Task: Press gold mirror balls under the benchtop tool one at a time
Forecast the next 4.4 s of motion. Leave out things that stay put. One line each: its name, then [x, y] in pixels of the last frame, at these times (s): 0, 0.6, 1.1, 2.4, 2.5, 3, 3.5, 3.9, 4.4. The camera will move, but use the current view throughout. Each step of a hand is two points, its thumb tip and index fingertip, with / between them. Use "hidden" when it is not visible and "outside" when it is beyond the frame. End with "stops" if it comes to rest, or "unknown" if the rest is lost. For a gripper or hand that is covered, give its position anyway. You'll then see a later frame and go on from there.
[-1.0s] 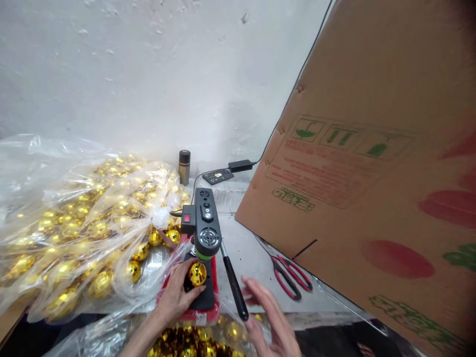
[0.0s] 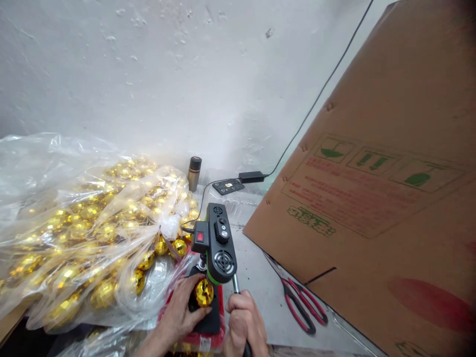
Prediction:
gold mirror ball: [178, 249] [178, 249] [178, 249] [178, 249] [178, 249] [180, 250] [190, 285] [200, 289] [203, 292]
drill press lever with black grip: [242, 323] [242, 324] [241, 324] [248, 321] [249, 323] [249, 321] [257, 315] [256, 321] [242, 325]
left hand: [205, 306]/[204, 277] [205, 308]/[205, 277] [204, 308]/[205, 277] [186, 318]/[199, 304] [181, 285]/[193, 272] [184, 255]/[184, 243] [191, 284]/[186, 271] [202, 300]/[198, 276] [203, 303]/[203, 279]
right hand: [241, 309]/[228, 332] [237, 310]/[225, 329] [239, 311]/[225, 327] [241, 298]/[227, 315] [241, 296]/[226, 312] [239, 301]/[229, 319] [247, 285]/[238, 316] [245, 291]/[235, 316] [237, 313]/[224, 330]

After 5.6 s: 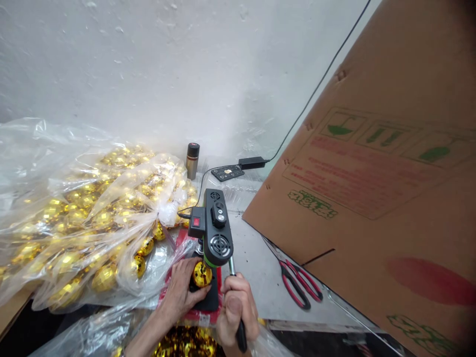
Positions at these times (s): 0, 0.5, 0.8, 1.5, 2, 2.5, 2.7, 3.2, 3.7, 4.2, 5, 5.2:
gold mirror ball: [159, 231] [159, 231] [159, 231] [159, 231] [170, 242] [188, 269] [194, 274] [200, 272] [201, 275] stops
drill press lever with black grip: [237, 306] [230, 300] [244, 303] [242, 304] [243, 303] [247, 301] [247, 303] [246, 306] [248, 306] [239, 308] stops
left hand: [203, 284]/[202, 264] [204, 282]/[201, 263] [204, 279]/[200, 259] [157, 248]/[168, 241] [172, 247]/[172, 230] [193, 265]/[187, 258] [200, 274]/[192, 259] [200, 276]/[196, 257] [202, 283]/[201, 262] [203, 284]/[203, 263] stops
right hand: [234, 295]/[218, 306] [226, 299]/[214, 305] [236, 284]/[222, 299] [234, 282]/[222, 300] [237, 283]/[224, 302] [239, 277]/[227, 298] [239, 280]/[225, 298] [237, 281]/[226, 299] [240, 278]/[228, 297] [234, 293]/[222, 306] [233, 295]/[218, 305] [231, 295]/[219, 303]

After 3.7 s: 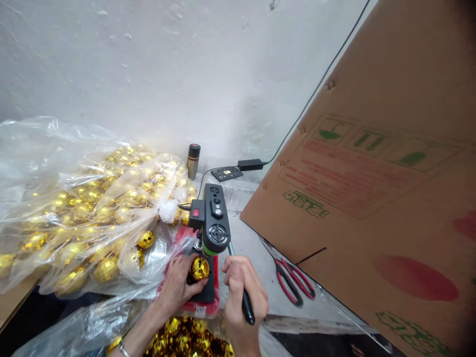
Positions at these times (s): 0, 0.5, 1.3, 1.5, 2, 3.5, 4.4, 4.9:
gold mirror ball: [146, 239] [146, 239] [146, 239] [146, 239] [146, 239] hidden [191, 260] [201, 268]
left hand: [201, 277]/[200, 257] [201, 278]/[202, 258] [201, 279]/[203, 259] [201, 279]/[203, 259] [202, 278]/[204, 258] [155, 238]/[157, 232] [195, 261]/[188, 247] [207, 275]/[204, 258]
right hand: [236, 265]/[224, 281] [230, 280]/[219, 293] [230, 283]/[215, 292] [227, 284]/[216, 292] [231, 283]/[218, 295] [232, 272]/[219, 285] [234, 267]/[222, 282] [234, 271]/[223, 283]

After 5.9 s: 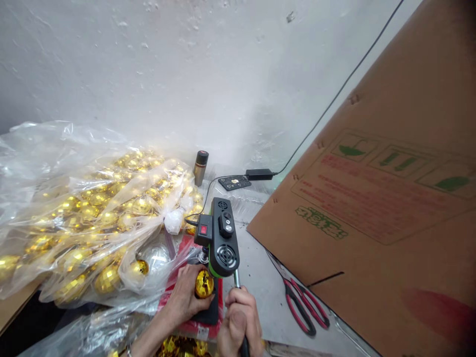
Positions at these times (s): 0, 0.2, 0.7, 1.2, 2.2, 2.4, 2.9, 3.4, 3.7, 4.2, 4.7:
gold mirror ball: [139, 269] [139, 269] [139, 269] [139, 269] [139, 269] [140, 269] [144, 268] [178, 274] [186, 276] [199, 281] [204, 283]
drill press lever with black grip: [243, 321] [242, 321] [241, 321] [241, 321] [248, 318] [246, 319] [248, 317] [255, 312] [254, 317] [252, 320] [248, 321]
left hand: [207, 295]/[206, 277] [206, 295]/[206, 277] [207, 294]/[207, 272] [208, 293]/[208, 271] [171, 295]/[175, 270] [138, 261]/[149, 260] [144, 277]/[150, 261] [177, 259]/[176, 257] [192, 272]/[186, 260] [203, 293]/[200, 266] [204, 296]/[206, 273]

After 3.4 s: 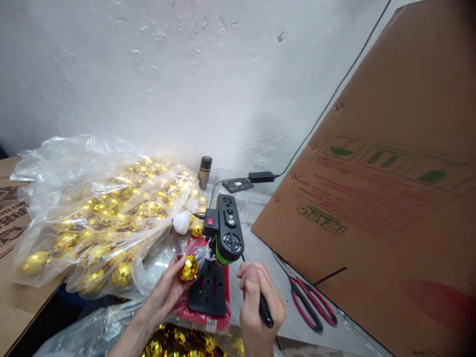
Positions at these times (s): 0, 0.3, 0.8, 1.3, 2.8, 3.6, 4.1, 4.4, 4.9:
gold mirror ball: [188, 268] [194, 271] [207, 277] [211, 280] [212, 280] [205, 322] hidden hidden hidden
gold mirror ball: [196, 228] [196, 228] [196, 228] [196, 228] [196, 228] [196, 228] [196, 228] [191, 241] [179, 267]
drill press lever with black grip: [258, 293] [256, 296] [256, 300] [252, 303] [246, 306] [254, 300] stops
left hand: [186, 256]/[185, 255] [200, 268]/[194, 259] [211, 289]/[207, 265] [212, 293]/[213, 272] [213, 292]/[214, 269] [200, 321]/[209, 302] [198, 234]/[201, 228] unknown
right hand: [250, 270]/[237, 288] [248, 274]/[237, 292] [247, 279]/[236, 290] [245, 285]/[232, 298] [241, 293]/[228, 302] [249, 273]/[234, 290] unknown

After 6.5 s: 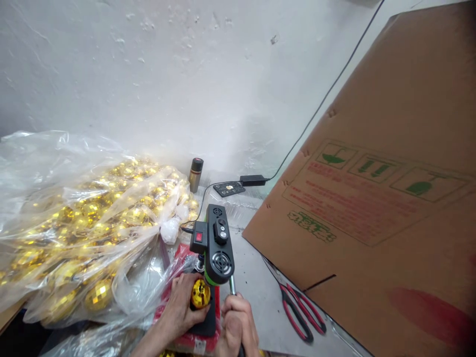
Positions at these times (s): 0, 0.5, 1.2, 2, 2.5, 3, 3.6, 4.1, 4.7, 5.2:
gold mirror ball: hidden hidden hidden hidden hidden [189, 284] [200, 292] stops
drill press lever with black grip: [237, 325] [238, 325] [225, 322] [243, 325] [244, 327] [252, 319] [248, 326] [239, 326] stops
left hand: [200, 306]/[202, 285] [201, 306]/[204, 283] [203, 304]/[204, 281] [172, 250]/[177, 245] unknown
right hand: [231, 312]/[216, 329] [234, 312]/[216, 329] [223, 318]/[210, 325] [237, 299]/[220, 316] [237, 301]/[221, 316] [240, 292]/[229, 315] [238, 301]/[227, 317] [232, 313]/[218, 329] [235, 313]/[217, 328] [235, 314]/[217, 328]

